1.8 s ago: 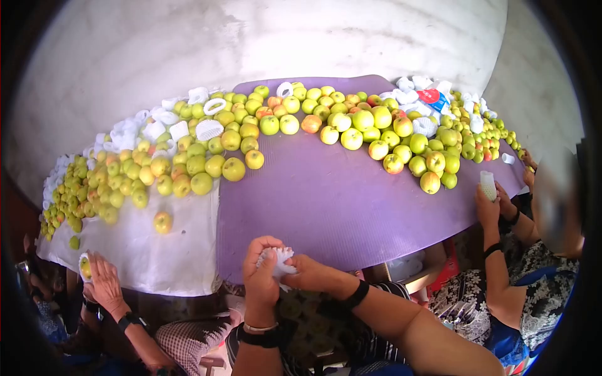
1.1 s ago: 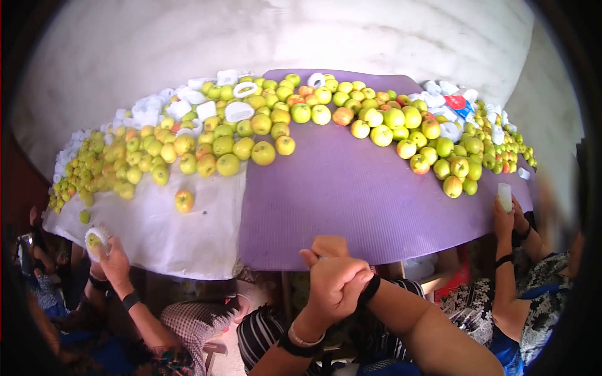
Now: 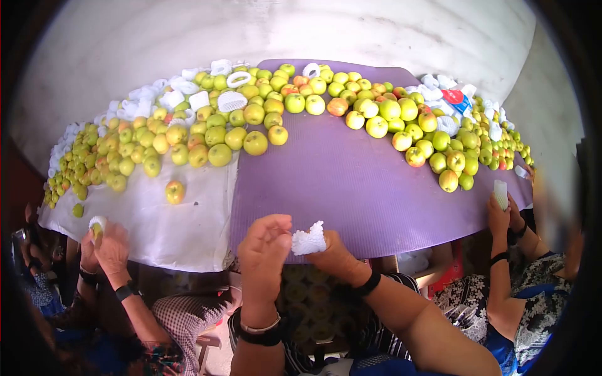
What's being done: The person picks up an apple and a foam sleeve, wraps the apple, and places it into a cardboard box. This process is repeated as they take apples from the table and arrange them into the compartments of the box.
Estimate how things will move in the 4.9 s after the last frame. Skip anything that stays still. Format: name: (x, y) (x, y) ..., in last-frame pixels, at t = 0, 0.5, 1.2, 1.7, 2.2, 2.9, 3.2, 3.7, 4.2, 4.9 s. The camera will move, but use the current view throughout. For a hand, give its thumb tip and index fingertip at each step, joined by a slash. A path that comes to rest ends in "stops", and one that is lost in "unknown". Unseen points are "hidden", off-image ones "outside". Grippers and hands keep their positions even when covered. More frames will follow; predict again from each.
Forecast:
white foam net sleeve: (309, 240) (282, 228) (200, 221) (201, 222) (209, 220) (246, 216) (261, 214) (261, 216) (265, 212) (289, 201)
yellow-green apple: (255, 143) (255, 143) (255, 143) (255, 145) (267, 150) (302, 217) (306, 242) (306, 218) (302, 222) (310, 213)
left hand: (282, 237)/(288, 222) (260, 226)/(260, 221) (187, 231)/(185, 229) (188, 232)/(188, 228) (195, 227)/(195, 224) (241, 218)/(236, 219) (262, 216)/(254, 218) (277, 219)/(277, 217) (276, 221)/(277, 218) (300, 230)/(293, 225)
right hand: (300, 249)/(296, 243) (298, 245)/(298, 226) (242, 164)/(239, 133) (244, 161)/(246, 139) (254, 159)/(263, 140) (306, 232)/(288, 211) (313, 254)/(286, 218) (316, 226)/(293, 208) (305, 235)/(294, 212) (302, 230)/(317, 197)

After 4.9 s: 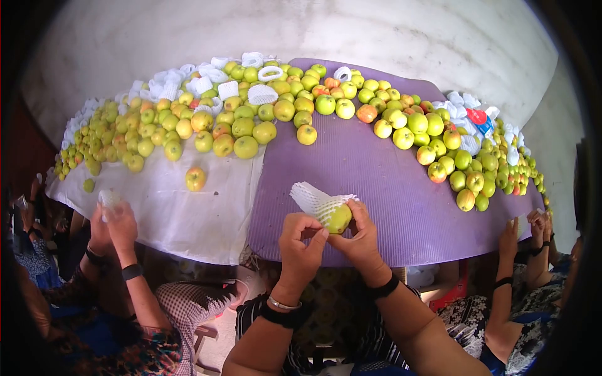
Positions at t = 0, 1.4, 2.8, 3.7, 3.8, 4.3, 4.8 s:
white foam net sleeve: (318, 202) (323, 201) (323, 216) (330, 222) (330, 222) (318, 218) (308, 214)
yellow-green apple: (335, 216) (324, 214) (314, 223) (322, 227) (322, 227) (313, 223) (309, 212)
left hand: (326, 232)/(320, 227) (320, 226)/(302, 204) (319, 227)/(299, 207) (325, 231)/(312, 208) (328, 231)/(314, 208) (315, 228)/(305, 207) (293, 218)/(299, 202)
right hand: (326, 232)/(345, 201) (332, 229)/(340, 199) (346, 216)/(359, 194) (345, 217)/(344, 207) (344, 219)/(342, 207) (329, 234)/(321, 220) (312, 248)/(307, 241)

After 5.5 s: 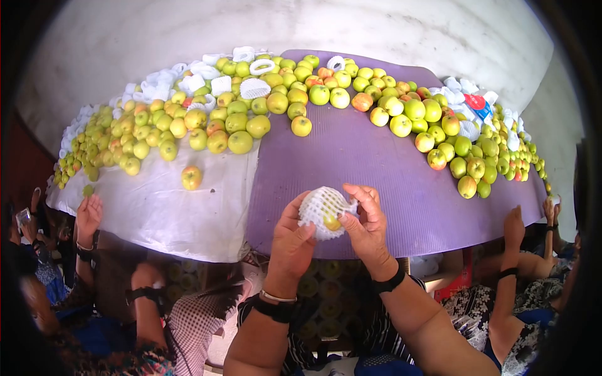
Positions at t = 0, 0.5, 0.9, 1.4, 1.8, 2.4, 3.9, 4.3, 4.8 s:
white foam net sleeve: (325, 211) (338, 228) (334, 223) (311, 227) (305, 225) (313, 223) hidden hidden hidden
yellow-green apple: (325, 214) (342, 231) (337, 221) (312, 223) (307, 221) (318, 221) hidden hidden hidden
left hand: (312, 224)/(308, 192) (329, 236)/(332, 207) (318, 224)/(327, 204) (289, 213)/(311, 203) (276, 212)/(306, 202) (295, 212)/(312, 205) (275, 217)/(293, 218) (286, 221)/(300, 222) (300, 226)/(307, 224)
right hand: (344, 213)/(350, 189) (359, 199)/(353, 206) (360, 194)/(349, 200) (340, 215)/(337, 209) (318, 240)/(326, 198) (324, 245)/(330, 192) (353, 303)/(351, 285) (344, 312)/(345, 291) (345, 312)/(345, 299)

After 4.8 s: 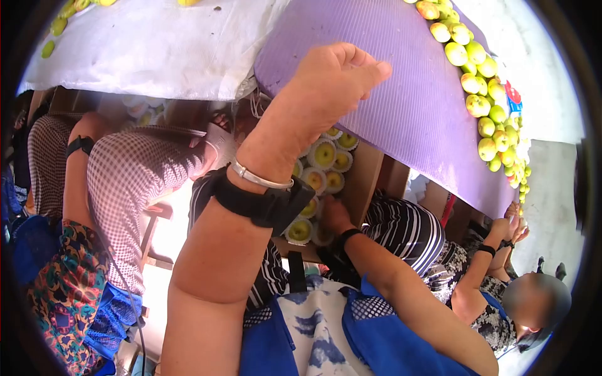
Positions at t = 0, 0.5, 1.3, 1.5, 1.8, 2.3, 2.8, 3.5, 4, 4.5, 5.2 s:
white foam net sleeve: outside outside outside outside outside outside outside (349, 47) (381, 43) (390, 63) (413, 78)
left hand: (388, 65)/(379, 74) (384, 61)/(377, 69) (343, 40)/(350, 50) (340, 40)/(347, 50) (325, 38)/(336, 47) (307, 44)/(317, 49) (283, 18)/(295, 18) (324, 34)/(329, 40) (375, 63)/(375, 71) (381, 83)/(377, 86) (408, 100)/(404, 91)
right hand: (320, 217)/(323, 200) (325, 208)/(329, 193) (405, 141)/(404, 126) (404, 9)/(411, 2) outside outside outside (379, 58)/(365, 48) (390, 76)/(413, 55) (401, 84)/(399, 73) (443, 80)/(436, 77)

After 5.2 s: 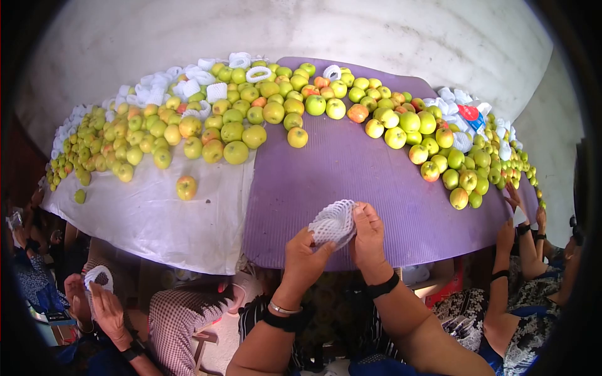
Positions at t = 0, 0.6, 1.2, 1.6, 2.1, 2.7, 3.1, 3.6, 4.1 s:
white foam net sleeve: (334, 224) (315, 229) (318, 217) (318, 230) (312, 232) (311, 235) (307, 241) hidden hidden
left hand: (334, 242)/(331, 235) (293, 223)/(297, 227) (313, 230)/(313, 221) (301, 226)/(299, 229) (306, 230)/(304, 227) (312, 231)/(308, 217) (312, 235)/(314, 224) (362, 254)/(364, 254) (329, 275)/(325, 284)
right hand: (359, 208)/(352, 211) (341, 221)/(334, 215) (334, 227)/(327, 217) (348, 218)/(341, 210) (312, 251)/(319, 222) (308, 259)/(305, 249) (307, 261)/(301, 254) (312, 253)/(308, 255) (290, 269)/(298, 266)

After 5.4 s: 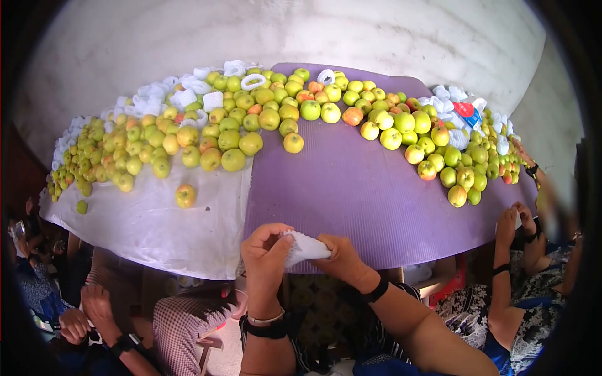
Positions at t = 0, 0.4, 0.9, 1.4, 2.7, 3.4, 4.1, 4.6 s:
white foam net sleeve: (305, 247) (278, 229) (281, 227) (283, 227) (296, 219) (316, 223) (330, 216) (328, 218)
red-blushed yellow apple: (426, 170) (426, 170) (426, 173) (396, 197) (341, 235) (347, 227) (349, 223) (331, 227)
left hand: (290, 239)/(291, 232) (249, 227)/(250, 222) (254, 225)/(254, 220) (257, 224)/(257, 219) (290, 223)/(285, 222) (323, 233)/(319, 230) (333, 242)/(330, 238) (330, 234)/(314, 215)
right hand: (308, 257)/(318, 248) (370, 195)/(382, 178) (428, 171)/(435, 162) (397, 196)/(400, 183) (351, 253)/(332, 220) (358, 236)/(336, 220) (337, 238)/(342, 215) (335, 244)/(343, 217)

